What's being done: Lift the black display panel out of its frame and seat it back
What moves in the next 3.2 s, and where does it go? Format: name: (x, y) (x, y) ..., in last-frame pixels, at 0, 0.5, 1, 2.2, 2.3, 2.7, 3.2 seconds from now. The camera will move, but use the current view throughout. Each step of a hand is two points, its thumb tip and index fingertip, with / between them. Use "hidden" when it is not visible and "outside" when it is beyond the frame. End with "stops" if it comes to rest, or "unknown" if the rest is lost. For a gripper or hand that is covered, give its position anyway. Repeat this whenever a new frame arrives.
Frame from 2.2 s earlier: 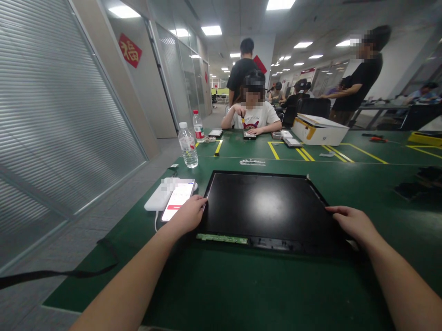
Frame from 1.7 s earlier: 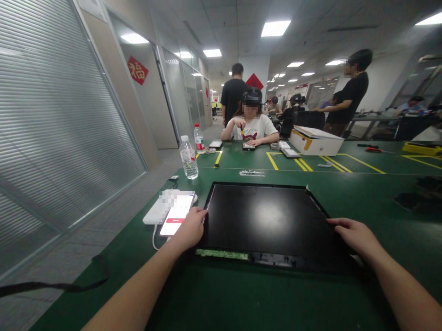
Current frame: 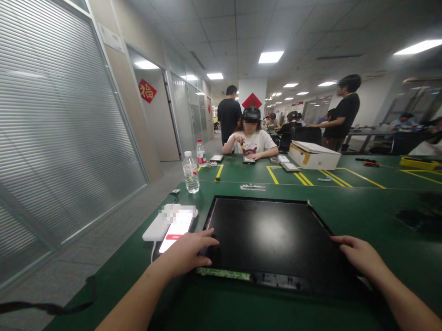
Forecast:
left hand: (204, 266)/(219, 246) (205, 264)/(220, 248) (207, 243)/(211, 232) (201, 240)/(213, 230) (202, 241)/(214, 227) (210, 235)/(210, 222) (213, 231)/(209, 219)
right hand: (341, 248)/(328, 242) (341, 249)/(328, 242) (340, 247)/(328, 242) (342, 246)/(331, 241) (343, 247)/(332, 241) (348, 247)/(337, 241) (347, 247)/(336, 240)

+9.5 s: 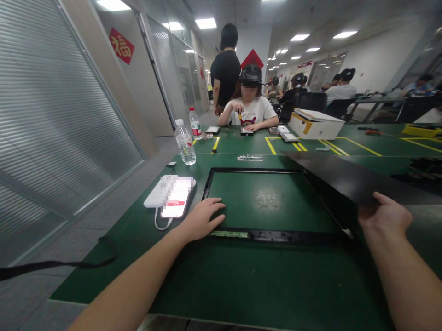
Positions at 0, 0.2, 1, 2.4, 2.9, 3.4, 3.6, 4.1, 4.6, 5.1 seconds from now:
black display panel: hidden (328, 168) (270, 183) (260, 192) stops
left hand: (223, 216)/(226, 208) (223, 211)/(226, 203) (197, 186)/(201, 180) (206, 194)/(210, 180) (210, 196)/(213, 182) (212, 196)/(215, 183) (212, 197)/(215, 184) (212, 197)/(215, 186) (212, 196)/(210, 186) (212, 197)/(209, 186)

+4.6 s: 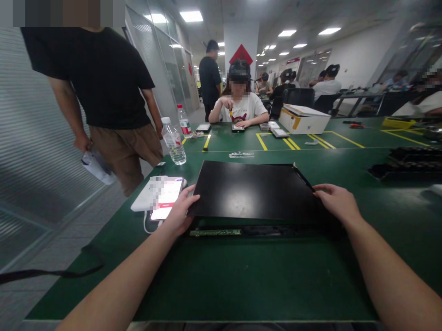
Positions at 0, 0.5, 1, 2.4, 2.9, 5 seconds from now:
left hand: (203, 196)/(200, 185) (203, 196)/(199, 186) (202, 195)/(199, 184) (202, 196)/(200, 186) (202, 194)/(201, 184) (203, 208)/(203, 200)

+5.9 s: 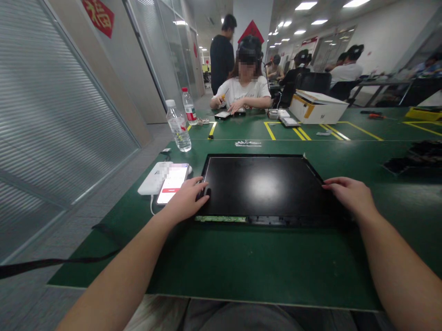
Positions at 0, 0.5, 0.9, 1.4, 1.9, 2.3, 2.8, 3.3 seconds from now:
left hand: (209, 197)/(209, 186) (210, 214)/(216, 192) (209, 212)/(220, 196) (209, 212)/(220, 199) (210, 211)/(220, 201) (210, 211)/(219, 203) (209, 197)/(212, 189) (208, 211)/(208, 187)

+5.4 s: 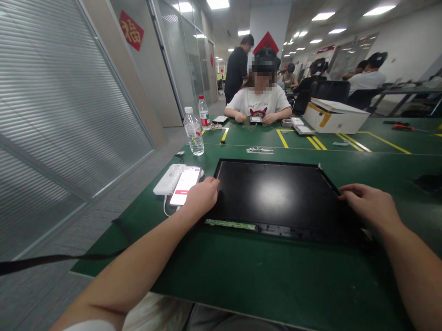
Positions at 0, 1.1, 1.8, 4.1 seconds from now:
black display panel: (276, 195) (274, 187) (274, 187) (304, 183)
left hand: (215, 188)/(217, 186) (215, 183)/(215, 170) (224, 187)/(221, 175) (227, 178)/(229, 171)
right hand: (346, 191)/(339, 192) (335, 195)/(334, 191) (334, 195)/(332, 190) (383, 190)/(381, 183)

